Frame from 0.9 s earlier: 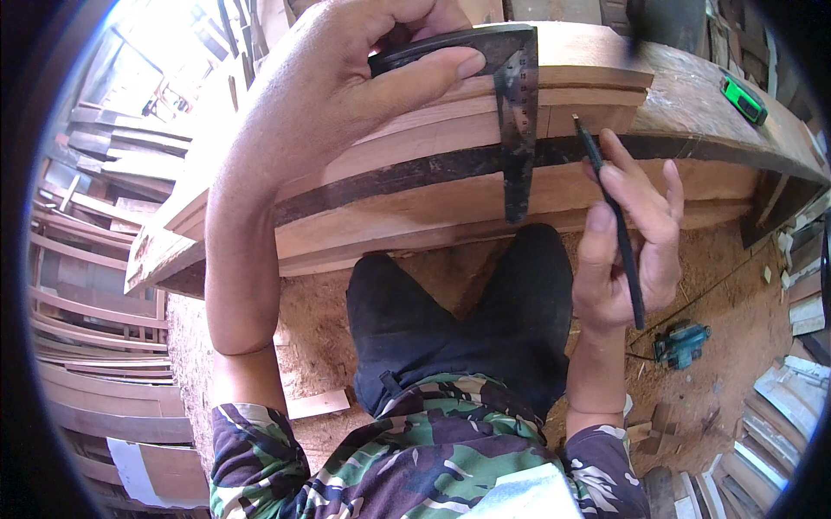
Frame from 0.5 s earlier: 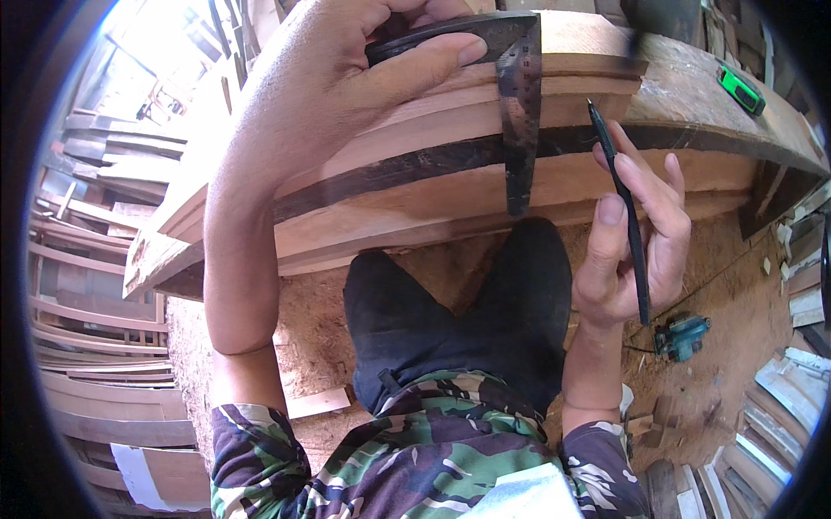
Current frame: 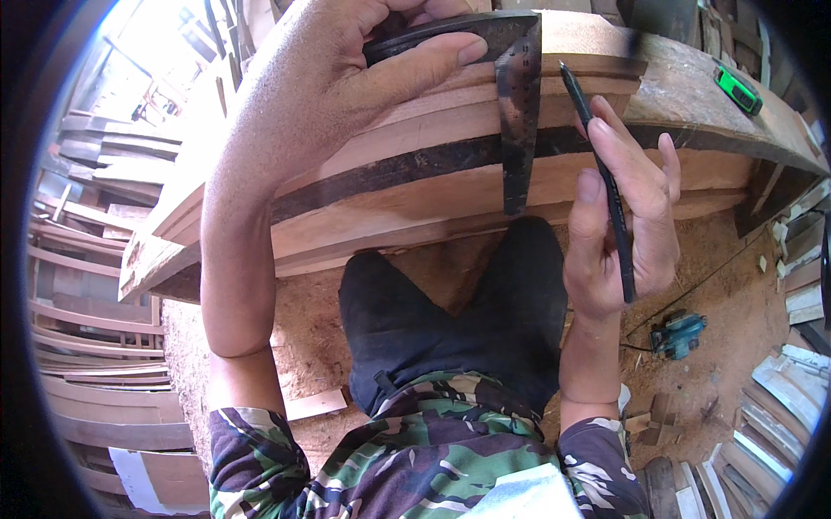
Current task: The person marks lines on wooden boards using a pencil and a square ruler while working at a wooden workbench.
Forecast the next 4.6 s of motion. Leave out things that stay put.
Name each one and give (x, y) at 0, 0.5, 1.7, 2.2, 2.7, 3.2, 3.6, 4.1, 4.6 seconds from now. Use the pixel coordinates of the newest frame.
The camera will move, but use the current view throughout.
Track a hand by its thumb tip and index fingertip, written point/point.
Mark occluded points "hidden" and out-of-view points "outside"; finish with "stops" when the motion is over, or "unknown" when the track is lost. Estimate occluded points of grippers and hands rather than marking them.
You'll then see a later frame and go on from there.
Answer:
metal try square: (515, 71) (516, 71) (579, 70) (578, 70) (578, 71) (602, 75) (602, 75) (601, 76) (597, 70)
black pen: (608, 179) (588, 208) (659, 190) (659, 175) (634, 203) (698, 207) (688, 201) (688, 194) (767, 123)
left hand: (460, 49)/(441, 45) (475, 51)/(441, 48) (535, 39)/(509, 24) (525, 33)/(508, 26) (526, 39)/(500, 32) (574, 35)/(540, 24) stops
right hand: (575, 165)/(589, 134) (566, 188)/(567, 160) (642, 172)/(653, 136) (630, 156)/(644, 122) (622, 178)/(622, 155) (668, 173)/(680, 157) (653, 162)/(661, 146) (648, 151)/(653, 138) (720, 68)/(716, 47)

